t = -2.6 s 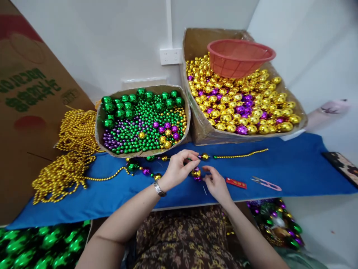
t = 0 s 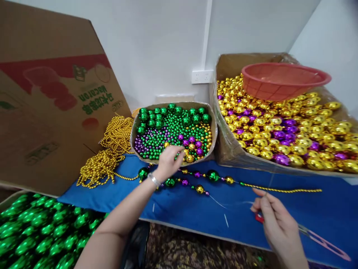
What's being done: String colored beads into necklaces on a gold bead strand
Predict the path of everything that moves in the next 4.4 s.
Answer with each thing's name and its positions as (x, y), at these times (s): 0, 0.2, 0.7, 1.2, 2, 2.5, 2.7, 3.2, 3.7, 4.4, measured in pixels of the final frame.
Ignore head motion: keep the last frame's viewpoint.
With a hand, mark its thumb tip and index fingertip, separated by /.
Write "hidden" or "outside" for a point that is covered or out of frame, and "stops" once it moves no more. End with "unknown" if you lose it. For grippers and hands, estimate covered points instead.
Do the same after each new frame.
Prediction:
long beading needle: hidden (245, 171) (204, 172) (212, 172) (202, 180) (201, 180) (201, 179) (202, 183) (202, 186) (210, 173)
large green bead: hidden hidden hidden (197, 153) (190, 160) (187, 160) (187, 160) (192, 168) (197, 178) (216, 184)
left hand: (182, 153)/(185, 147) (162, 125)/(157, 119) (175, 135)/(174, 131) (201, 156)/(201, 149) (186, 158)/(186, 153) (185, 158)/(184, 153) (185, 159)/(183, 152) (196, 174)/(187, 157) (202, 189)/(190, 163) (198, 153)/(202, 154)
right hand: (259, 199)/(254, 191) (240, 197)/(235, 188) (213, 191)/(208, 188) (220, 193)/(214, 188) (216, 201)/(209, 195) (218, 202)/(210, 196) (218, 201)/(210, 195) (215, 199)/(207, 194) (214, 201)/(206, 195) (225, 200)/(220, 195)

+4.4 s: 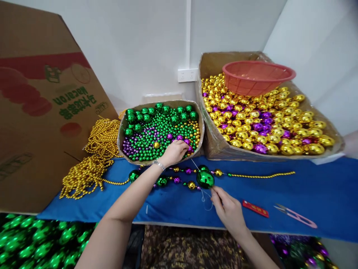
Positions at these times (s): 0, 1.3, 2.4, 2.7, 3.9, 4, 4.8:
long beading needle: (199, 169) (194, 175) (218, 183) (238, 171) (270, 175) (286, 173) (224, 170)
large green bead: (205, 179) (200, 183) (216, 195) (220, 196) (197, 181) (192, 179) (202, 181)
small gold bead: hidden (183, 160) hidden hidden hidden hidden (211, 190)
left hand: (187, 151)/(191, 152) (182, 159)/(181, 157) (222, 176)/(221, 176) (223, 203)/(224, 179) (218, 199)/(220, 200) (212, 193)/(215, 193) (187, 148)/(189, 143)
right hand: (214, 193)/(209, 189) (211, 195)/(205, 192) (220, 189)/(215, 187) (227, 186)/(222, 186) (255, 189)/(248, 186) (266, 188)/(258, 185) (232, 195)/(224, 189)

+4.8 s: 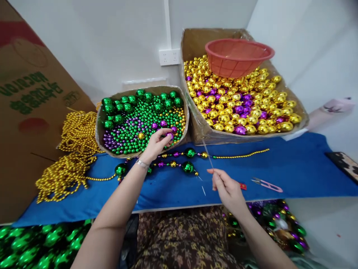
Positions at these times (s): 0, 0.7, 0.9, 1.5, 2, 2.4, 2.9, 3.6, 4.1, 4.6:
green, purple and gold bead necklace: (164, 160) (164, 160) (164, 160) (164, 160) (164, 160) (164, 160) (164, 160) (164, 160) (164, 160) (174, 159)
long beading needle: (208, 155) (186, 165) (186, 166) (189, 168) (188, 161) (184, 163) (185, 164) (186, 164) (187, 166) hidden
medium purple bead: (171, 136) (172, 152) (173, 152) (187, 166) (196, 169) (192, 172) (192, 172) (195, 172) (195, 172) (206, 176)
small green bead: hidden hidden hidden hidden hidden (170, 147) (174, 151) (173, 153) (177, 157) hidden
left hand: (172, 137)/(174, 131) (168, 146)/(177, 147) (168, 146)/(177, 148) (180, 156)/(183, 152) (159, 138)/(161, 134) (169, 146)/(171, 144) (172, 150)/(172, 151) (172, 153)/(176, 148) (175, 153)/(180, 150) (213, 169)/(215, 170)
right hand: (215, 176)/(208, 172) (201, 182)/(195, 178) (201, 182)/(196, 178) (201, 180)/(195, 177) (202, 179)/(198, 177) (199, 180)/(194, 177) (200, 181)/(195, 178) (203, 181)/(197, 178) (204, 180)/(199, 177) (217, 172)/(215, 165)

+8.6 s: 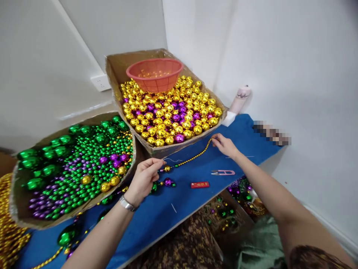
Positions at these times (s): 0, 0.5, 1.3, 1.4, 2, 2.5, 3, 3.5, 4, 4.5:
green, purple and gold bead necklace: (123, 196) (112, 213) (77, 243) (71, 251) outside (105, 229) (107, 217) (106, 218) (108, 221) (106, 222)
large green bead: (154, 187) (151, 196) (122, 227) (117, 234) outside (124, 243) (135, 227) (143, 217) (145, 217) (147, 217)
medium purple bead: (168, 182) (162, 190) (138, 218) (135, 224) hidden hidden (151, 215) (147, 212) hidden hidden
small green bead: (174, 185) (169, 192) hidden hidden hidden hidden hidden hidden hidden hidden
left hand: (163, 161)/(163, 163) (163, 171)/(162, 174) (156, 180)/(158, 181) (158, 177)/(160, 179) (158, 188)/(159, 192) (185, 212)/(183, 214) (159, 194)/(161, 198) (154, 198)/(158, 191) (151, 206)/(164, 199) (153, 199)/(156, 189)
right hand: (212, 140)/(210, 139) (176, 181)/(162, 178) (155, 175)/(156, 180) (144, 160)/(148, 164) unknown

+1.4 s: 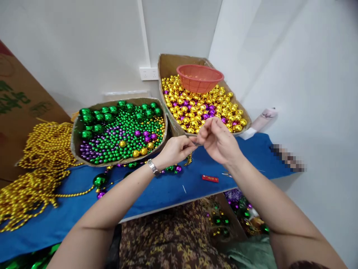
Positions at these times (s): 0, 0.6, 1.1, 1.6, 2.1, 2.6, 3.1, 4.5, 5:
green, purple and gold bead necklace: (140, 168) (139, 173) (152, 169) (147, 166) (147, 166) (150, 168) (148, 168) (144, 169) (149, 171)
large green bead: (170, 168) (169, 178) (170, 177) (170, 176) (171, 176) (172, 177) (174, 177) (171, 172) (174, 173)
medium purple bead: (178, 169) hidden hidden (177, 177) (175, 173) hidden hidden hidden (178, 166)
left hand: (195, 148)/(194, 151) (186, 160)/(184, 164) (204, 184)/(199, 187) (188, 163)/(186, 169) (183, 165)/(185, 163) (181, 169)/(193, 167) (184, 165)/(186, 160) (169, 160)/(169, 166) (173, 155)/(170, 160)
right hand: (212, 122)/(208, 128) outside (123, 147)/(128, 150) (187, 169)/(185, 166) (186, 179)/(185, 181) (183, 172)/(178, 176) (185, 184)/(185, 187) (196, 163)/(193, 166) (197, 149)/(197, 153)

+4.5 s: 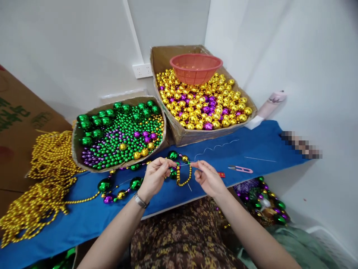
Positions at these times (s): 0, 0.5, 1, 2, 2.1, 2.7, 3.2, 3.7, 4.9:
green, purple and gold bead necklace: (143, 173) (147, 176) (180, 179) (154, 155) (156, 167) (160, 176) (164, 174) (162, 174) (158, 177)
large green bead: (173, 173) (175, 175) (170, 164) (150, 124) (153, 140) (163, 167) (165, 168) hidden (171, 174)
small gold bead: hidden hidden hidden (146, 106) (149, 126) hidden hidden hidden hidden
medium purple bead: hidden (177, 168) (171, 153) (141, 88) (146, 113) (171, 154) hidden hidden hidden
small green bead: hidden hidden hidden (138, 69) (147, 101) hidden hidden hidden hidden
left hand: (169, 162)/(169, 167) (170, 157)/(169, 162) (176, 162)/(178, 161) (97, 9)/(117, 53) (113, 40)/(126, 74) (175, 142)/(175, 148) (170, 133)/(168, 140) (175, 158)/(170, 163) (163, 164)/(164, 167)
right hand: (198, 161)/(196, 165) (197, 147)/(198, 151) (184, 162)/(183, 162) (189, 21)/(193, 73) (173, 61)/(190, 90) (177, 153)/(187, 148) (183, 154)/(182, 156) (179, 158)/(170, 152) (174, 155)/(173, 157)

